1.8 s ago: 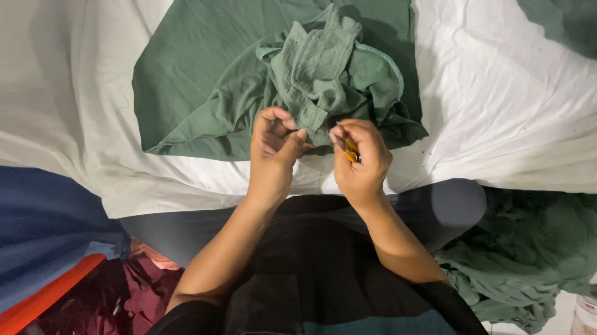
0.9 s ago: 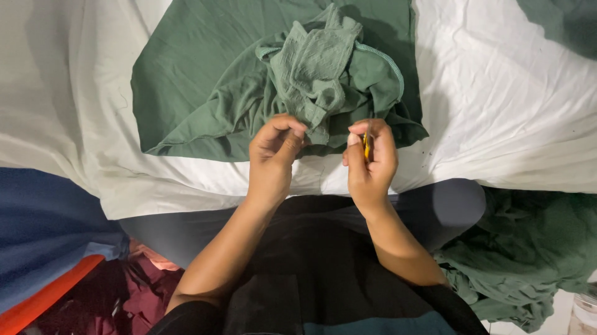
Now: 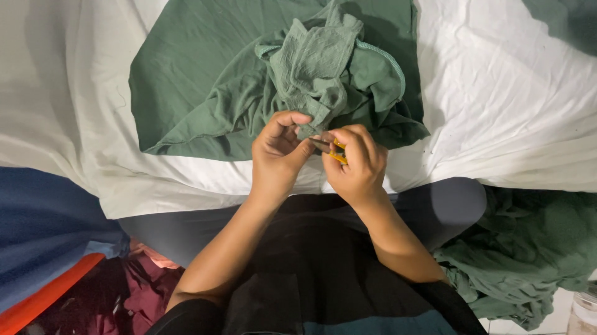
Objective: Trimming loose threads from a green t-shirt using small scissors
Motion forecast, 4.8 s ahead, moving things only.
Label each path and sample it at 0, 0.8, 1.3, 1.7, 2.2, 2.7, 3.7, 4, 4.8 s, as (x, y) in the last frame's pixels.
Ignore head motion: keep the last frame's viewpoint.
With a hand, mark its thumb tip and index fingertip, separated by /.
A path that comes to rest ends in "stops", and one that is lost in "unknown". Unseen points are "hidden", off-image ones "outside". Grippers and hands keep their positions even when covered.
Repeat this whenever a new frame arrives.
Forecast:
right hand: (332, 137)/(331, 135) (328, 162)/(336, 143) (327, 161)/(336, 144) (327, 161)/(336, 144) (327, 159)/(338, 143) (329, 157)/(337, 143) (333, 153)/(338, 140) stops

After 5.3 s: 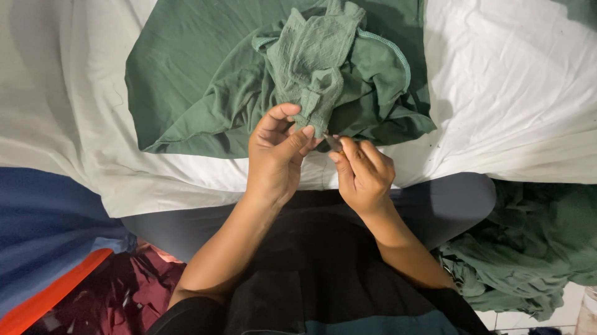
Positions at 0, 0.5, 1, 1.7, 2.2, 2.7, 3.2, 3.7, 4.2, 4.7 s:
small yellow-handled scissors: (337, 146) (354, 156) (361, 126) (364, 118) (369, 134) (366, 135) (371, 122) (339, 141) (326, 136) (324, 135)
left hand: (312, 130)/(298, 112) (314, 134)/(301, 110) (320, 128)/(317, 120) (310, 118)/(309, 117) (308, 117)/(306, 119) (302, 115)/(297, 123) (317, 122)/(312, 119) (306, 117)/(307, 114) stops
right hand: (333, 153)/(339, 140) (325, 147)/(344, 127) (345, 124)/(342, 128) (346, 122)/(340, 123) (358, 112)/(353, 116) (345, 122)/(350, 117) (355, 113)/(349, 117) (332, 145)/(333, 126) (325, 144)/(327, 127) (323, 143)/(322, 129)

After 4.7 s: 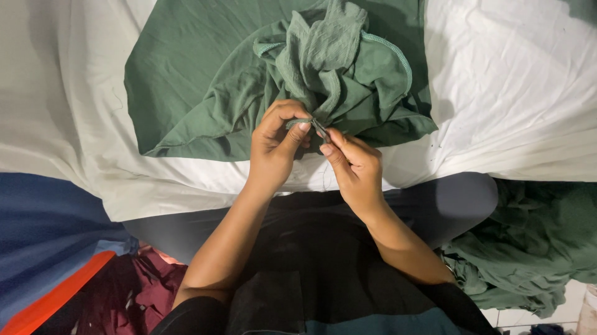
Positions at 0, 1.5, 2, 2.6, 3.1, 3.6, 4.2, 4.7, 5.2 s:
green t-shirt: (285, 78) (291, 81) (289, 82) (291, 78) (293, 76) (295, 71) (295, 71) (295, 29) (274, 45)
small yellow-handled scissors: (325, 136) hidden (359, 112) (340, 144) (430, 112) (383, 136) (402, 85) outside (416, 93)
left hand: (307, 119)/(307, 118) (291, 125)/(292, 121) (294, 129)/(294, 126) (288, 126)/(288, 123) (323, 173)/(323, 164) (264, 107)/(261, 80) (255, 110)/(248, 113) (184, 18)/outside (198, 105)/(197, 93)
right hand: (324, 144)/(323, 130) (344, 161)/(341, 181) (341, 97)/(348, 95) (332, 134)/(332, 130) (411, 99)/(429, 86) (363, 130)/(369, 123) (367, 84)/(394, 47) outside (392, 83)/(395, 74)

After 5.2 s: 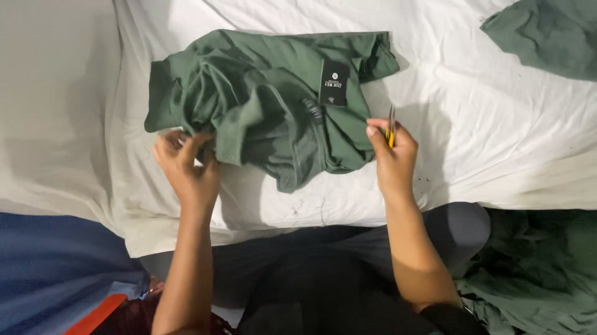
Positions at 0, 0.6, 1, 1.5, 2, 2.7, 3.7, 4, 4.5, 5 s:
green t-shirt: (271, 102) (273, 110) (273, 114) (272, 117) (273, 122) (275, 125) (274, 125) (277, 129) (276, 130) (274, 116)
small yellow-handled scissors: (391, 133) (387, 146) (397, 130) (334, 80) (382, 129) (358, 103) (314, 96) (354, 168) (338, 85) (381, 120)
left hand: (210, 151)/(210, 141) (235, 167)/(229, 155) (194, 201)/(204, 183) (254, 175)/(249, 157) (257, 244)/(255, 211) (239, 150)/(235, 145) (218, 155)/(214, 156) (201, 184)/(202, 188) (217, 117)/(188, 107) unknown
right hand: (370, 126)/(371, 119) (370, 142)/(373, 129) (392, 120)/(395, 117) (320, 79)/(323, 82) (362, 126)/(361, 134) (342, 97)/(342, 113) (314, 95)/(319, 95) (337, 166)/(352, 183) (330, 97)/(346, 96) unknown

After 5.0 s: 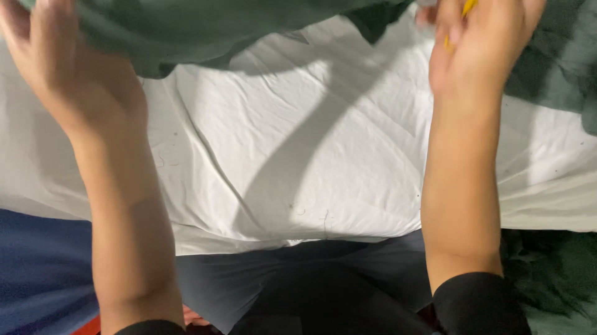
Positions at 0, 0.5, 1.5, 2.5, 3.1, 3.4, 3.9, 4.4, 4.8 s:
green t-shirt: (284, 133) (284, 118) (287, 120) (287, 120) (287, 120) (286, 124) (287, 120) (292, 114) (291, 115)
small yellow-handled scissors: (382, 140) (428, 179) (410, 139) (361, 124) (310, 42) (325, 41) (362, 23) (355, 107) (371, 40)

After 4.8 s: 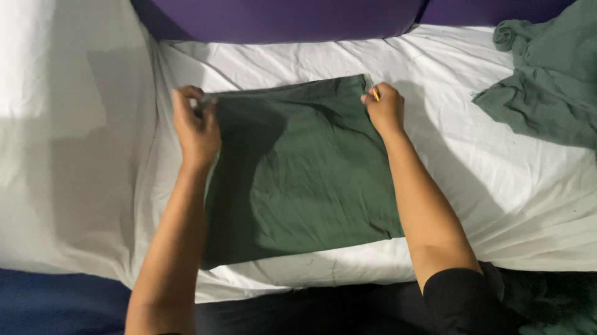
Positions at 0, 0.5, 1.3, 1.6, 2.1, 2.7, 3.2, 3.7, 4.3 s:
green t-shirt: (300, 172) (299, 176) (298, 183) (298, 188) (296, 187) (297, 198) (302, 200) (302, 206) (303, 196)
small yellow-handled scissors: (375, 93) (391, 131) (427, 212) (375, 192) (412, 247) (425, 216) (430, 211) (396, 156) (470, 205)

